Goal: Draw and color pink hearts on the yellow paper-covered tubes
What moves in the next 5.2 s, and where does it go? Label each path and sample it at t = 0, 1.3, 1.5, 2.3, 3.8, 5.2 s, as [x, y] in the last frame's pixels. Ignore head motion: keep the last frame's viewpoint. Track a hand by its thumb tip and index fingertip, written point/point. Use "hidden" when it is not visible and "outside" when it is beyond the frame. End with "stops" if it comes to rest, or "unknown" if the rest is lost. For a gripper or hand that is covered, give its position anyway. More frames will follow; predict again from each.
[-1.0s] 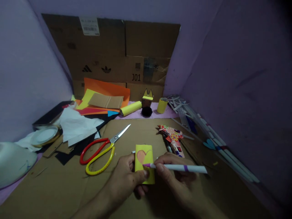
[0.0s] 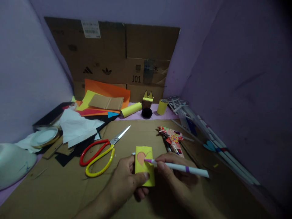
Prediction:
right hand: [159, 163]/[154, 168] [161, 163]/[157, 168] [157, 167]/[153, 172] [162, 162]/[157, 167] [158, 166]/[155, 174] [160, 162]/[155, 166]

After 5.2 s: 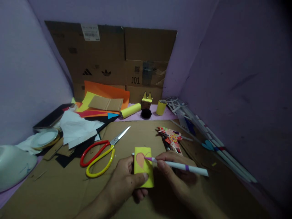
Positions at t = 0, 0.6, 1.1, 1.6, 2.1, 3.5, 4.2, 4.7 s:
right hand: [160, 161]/[155, 165] [160, 162]/[157, 169] [157, 166]/[155, 175] [157, 164]/[154, 172] [157, 165]/[155, 171] [160, 162]/[156, 165] [157, 168]/[154, 176] [162, 159]/[158, 165]

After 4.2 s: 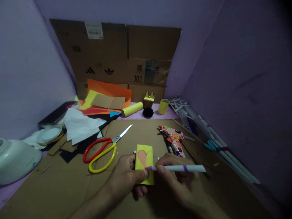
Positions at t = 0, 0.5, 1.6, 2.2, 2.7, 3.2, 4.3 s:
white marker with pink tip: [176, 168] [181, 163] [177, 168] [180, 163] [179, 165] stops
right hand: [158, 165]/[156, 174] [164, 157]/[160, 162] [159, 167]/[157, 174] [162, 160]/[158, 164] [161, 162]/[158, 169] [159, 162]/[155, 168] [160, 162]/[155, 167]

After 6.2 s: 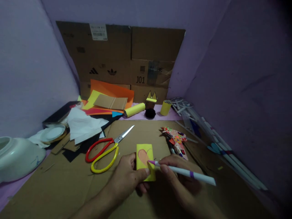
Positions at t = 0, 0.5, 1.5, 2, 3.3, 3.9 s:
yellow paper-covered tube with pink heart: [146, 162] [146, 160] [157, 182] [155, 170] [152, 165] [150, 164]
white marker with pink tip: [182, 172] [181, 171] [172, 157] [173, 156] [190, 164] [186, 171]
left hand: [154, 170]/[149, 166] [154, 170]/[149, 165] [158, 196]/[165, 177] [160, 181]/[156, 161] [161, 176]/[158, 166] [162, 175]/[158, 165]
right hand: [162, 165]/[158, 170] [162, 167]/[157, 171] [172, 167]/[161, 151] [165, 166]/[161, 148] [171, 157]/[170, 166] [164, 166]/[162, 170]

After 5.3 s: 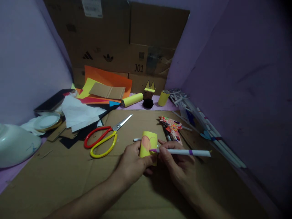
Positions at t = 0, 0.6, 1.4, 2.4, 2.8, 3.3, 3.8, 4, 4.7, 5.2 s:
white marker with pink tip: [181, 152] [184, 150] [186, 149] [180, 152] [180, 152] [184, 150] [185, 149] [181, 152] stops

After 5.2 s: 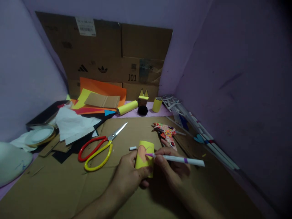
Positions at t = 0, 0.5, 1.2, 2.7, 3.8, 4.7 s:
right hand: [157, 157]/[154, 159] [157, 157]/[154, 162] [157, 158]/[153, 161] [158, 154]/[155, 158] [161, 153]/[157, 156] [162, 150]/[159, 152]

